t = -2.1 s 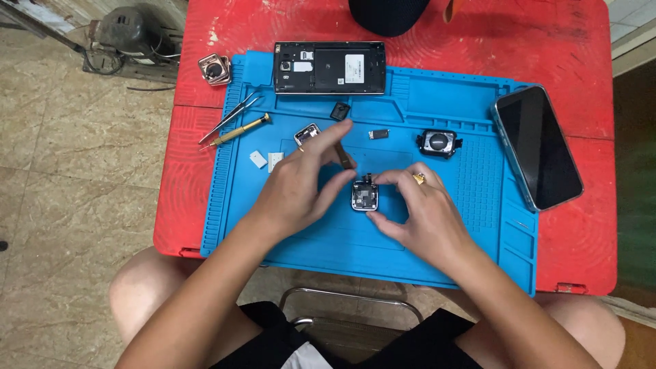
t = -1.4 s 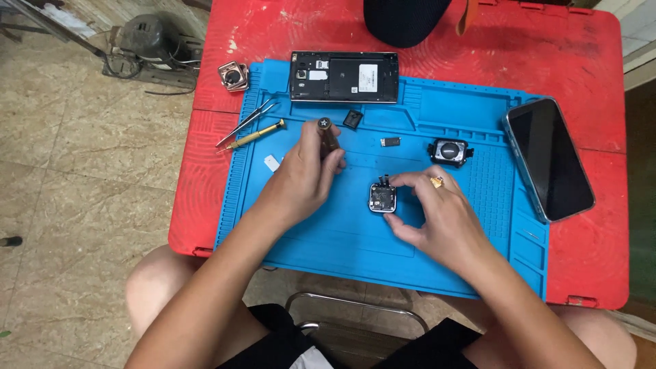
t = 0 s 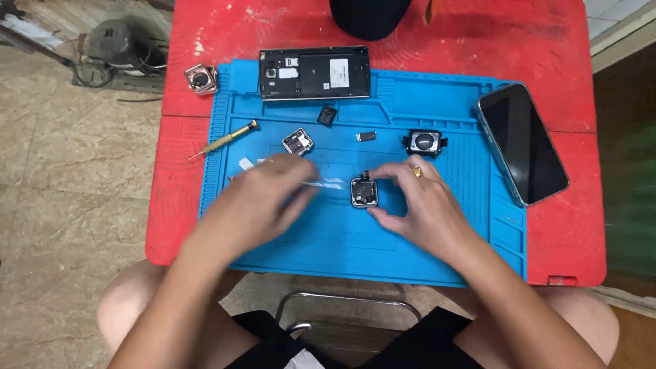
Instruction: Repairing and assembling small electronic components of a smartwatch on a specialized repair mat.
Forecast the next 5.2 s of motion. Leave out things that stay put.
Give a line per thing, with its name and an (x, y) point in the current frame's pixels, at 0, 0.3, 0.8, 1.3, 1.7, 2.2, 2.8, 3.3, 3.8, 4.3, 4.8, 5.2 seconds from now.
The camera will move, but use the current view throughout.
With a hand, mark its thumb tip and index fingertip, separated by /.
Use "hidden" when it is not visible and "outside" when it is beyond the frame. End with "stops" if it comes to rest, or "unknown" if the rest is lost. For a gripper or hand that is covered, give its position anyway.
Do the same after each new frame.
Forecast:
open smartwatch body with circuit board: (364, 192) (363, 194) (364, 193) (364, 192) (362, 192) (363, 195) (361, 195) (358, 196) (363, 195) (364, 194) (374, 177) (387, 166)
metal tweezers: (316, 183) (342, 186) (345, 184) (341, 182) (339, 181) (340, 185) (334, 187) (332, 183) (340, 187) (342, 186) (275, 164) (261, 160)
left hand: (302, 190)/(312, 183) (331, 189)/(339, 184) (326, 183)/(338, 181) (320, 183)/(336, 180) (323, 184)/(333, 180) (326, 185)/(335, 183) (320, 186)/(328, 186) (321, 183)/(329, 182) (326, 188)/(335, 184) (325, 186)/(335, 185) (275, 163)/(285, 162) (262, 167)/(273, 157)
right hand: (379, 209)/(375, 175) (378, 210)/(375, 175) (378, 211)/(374, 175) (378, 210)/(376, 174) (377, 209)/(374, 174) (373, 209)/(358, 181) (365, 208)/(362, 202) (366, 209)/(366, 202) (373, 210)/(361, 184) (373, 209)/(361, 178) (386, 197)/(377, 159) (410, 174)/(381, 145)

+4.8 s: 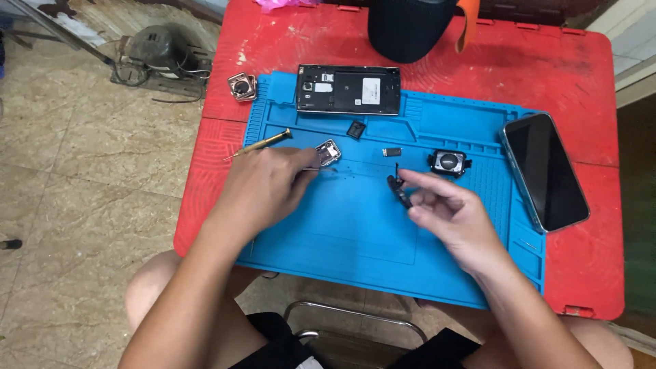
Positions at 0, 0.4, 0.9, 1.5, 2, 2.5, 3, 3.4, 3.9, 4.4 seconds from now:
open smartwatch body with circuit board: (399, 191) (413, 181) (389, 200) (388, 206) (388, 214) stops
brown precision screwdriver: (265, 194) (265, 194) (265, 194) (265, 194) (265, 194) (261, 206) (375, 192) (378, 194) (376, 192) (387, 192)
metal tweezers: (313, 169) (302, 164) (310, 151) (290, 141) (278, 151) (267, 162) stops
left hand: (306, 169)/(315, 169) (295, 171)/(305, 163) (304, 154)/(312, 147) (281, 155)/(286, 145) (246, 149)/(253, 135) (264, 187)/(253, 187) (374, 199)/(376, 170) (376, 200)/(379, 178) (378, 198)/(379, 179) (384, 199)/(400, 175)
right hand: (409, 211)/(402, 173) (435, 190)/(408, 161) (395, 218)/(390, 182) (392, 224)/(388, 194) (390, 231)/(389, 203) stops

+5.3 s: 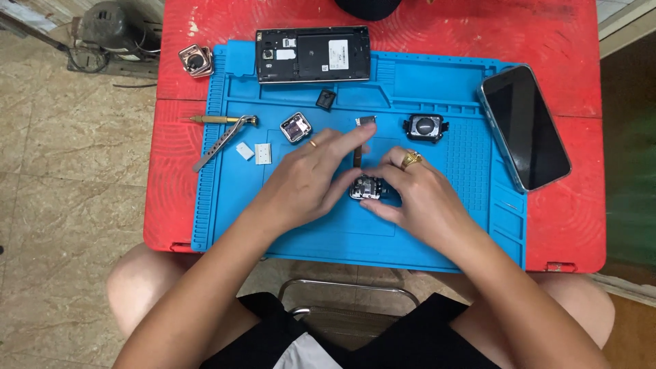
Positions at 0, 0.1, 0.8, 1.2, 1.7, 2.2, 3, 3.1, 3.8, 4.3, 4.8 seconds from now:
brown precision screwdriver: (358, 157) (354, 154) (342, 147) (342, 145) (342, 144) (330, 136) (339, 142) (338, 140) (309, 116) (314, 124) (318, 137)
left hand: (359, 169)/(374, 129) (356, 168)/(367, 125) (352, 160)/(351, 131) (350, 159)/(350, 131) (350, 156)/(351, 131) (343, 150)/(340, 126) (350, 154)/(348, 130) (349, 154)/(348, 131) (323, 135)/(319, 111) (324, 138)/(324, 116) (329, 151)/(320, 103)

